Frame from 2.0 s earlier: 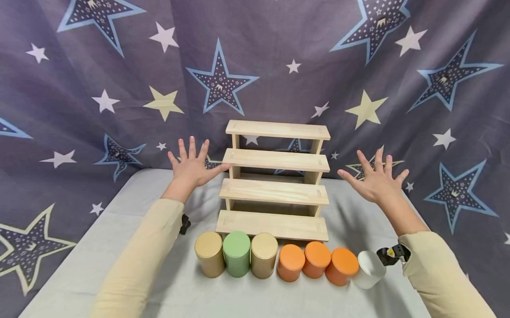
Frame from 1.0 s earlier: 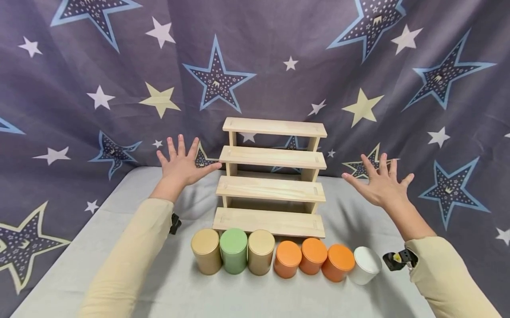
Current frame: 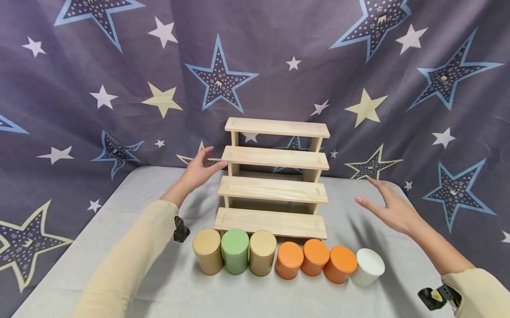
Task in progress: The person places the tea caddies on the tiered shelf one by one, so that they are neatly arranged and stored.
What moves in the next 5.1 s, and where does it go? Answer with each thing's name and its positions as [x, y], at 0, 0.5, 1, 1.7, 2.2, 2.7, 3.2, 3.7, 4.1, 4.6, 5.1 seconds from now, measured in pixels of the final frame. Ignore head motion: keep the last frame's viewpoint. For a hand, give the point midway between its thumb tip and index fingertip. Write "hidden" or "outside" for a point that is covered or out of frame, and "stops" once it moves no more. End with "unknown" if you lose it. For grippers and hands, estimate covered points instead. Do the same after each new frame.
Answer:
white tea caddy: [367, 268] [367, 268] [367, 268] [367, 269] [369, 263] [370, 245] [368, 217] [355, 196] [342, 184] [319, 168] [299, 157]
right hand: [358, 187] [352, 219] [351, 251] [351, 265] [355, 254] [361, 237] [361, 208] [348, 186] [334, 174] [313, 159] [292, 146]

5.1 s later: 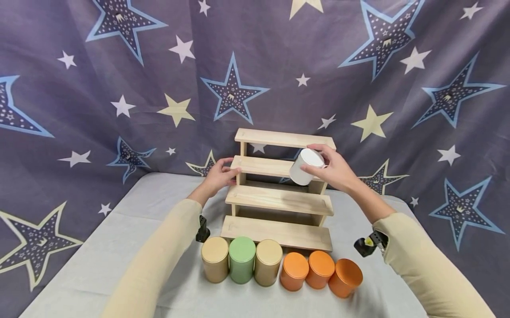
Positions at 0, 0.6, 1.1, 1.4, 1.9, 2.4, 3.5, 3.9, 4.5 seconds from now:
white tea caddy: [307, 167] [286, 157] [271, 155] [267, 155] [259, 154] stops
right hand: [300, 156] [278, 148] [263, 146] [259, 146] [252, 144] [250, 147] [251, 147] [255, 149] [265, 157]

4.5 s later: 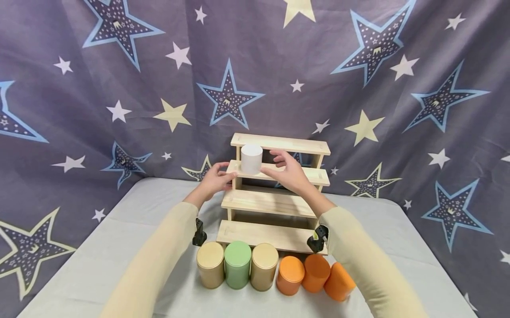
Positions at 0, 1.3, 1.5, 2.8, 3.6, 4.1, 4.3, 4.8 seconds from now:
right hand: [260, 160] [289, 194] [294, 201] [331, 259] [335, 274] [332, 274] [331, 273] [334, 269]

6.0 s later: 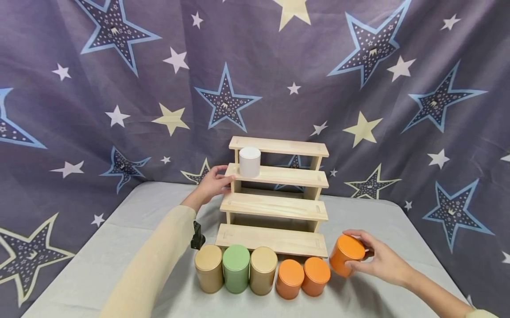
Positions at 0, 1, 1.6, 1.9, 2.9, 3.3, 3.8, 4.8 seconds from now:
orange tea caddy: [347, 255] [344, 221] [335, 210] [332, 202] [315, 187] [307, 181] [300, 174] [287, 165]
right hand: [338, 246] [337, 213] [329, 202] [325, 195] [310, 178] [302, 172] [294, 166] [281, 157]

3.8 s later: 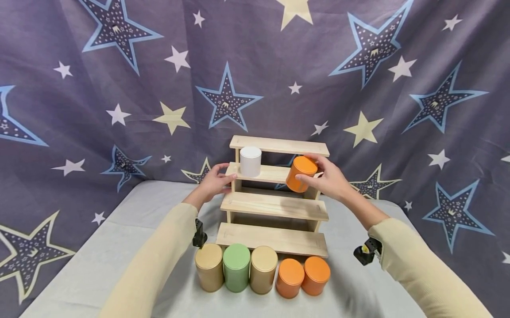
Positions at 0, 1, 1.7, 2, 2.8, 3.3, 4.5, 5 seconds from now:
orange tea caddy: [301, 174] [288, 164] [280, 164] [279, 164] [274, 164] stops
right hand: [295, 166] [282, 156] [275, 155] [273, 155] [268, 155] [268, 155] [274, 156] [281, 162]

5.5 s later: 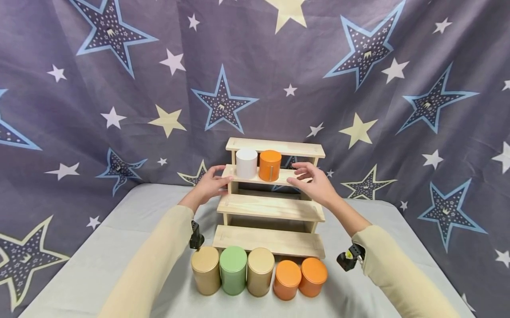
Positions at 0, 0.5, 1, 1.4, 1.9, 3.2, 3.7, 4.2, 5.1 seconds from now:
orange tea caddy: [312, 276] [312, 276] [312, 276] [312, 276] [312, 276] [312, 276] [313, 277] [318, 278] [339, 266]
right hand: [284, 172] [290, 186] [294, 203] [303, 223] [309, 249] [307, 271] [304, 270] [311, 270] [332, 258]

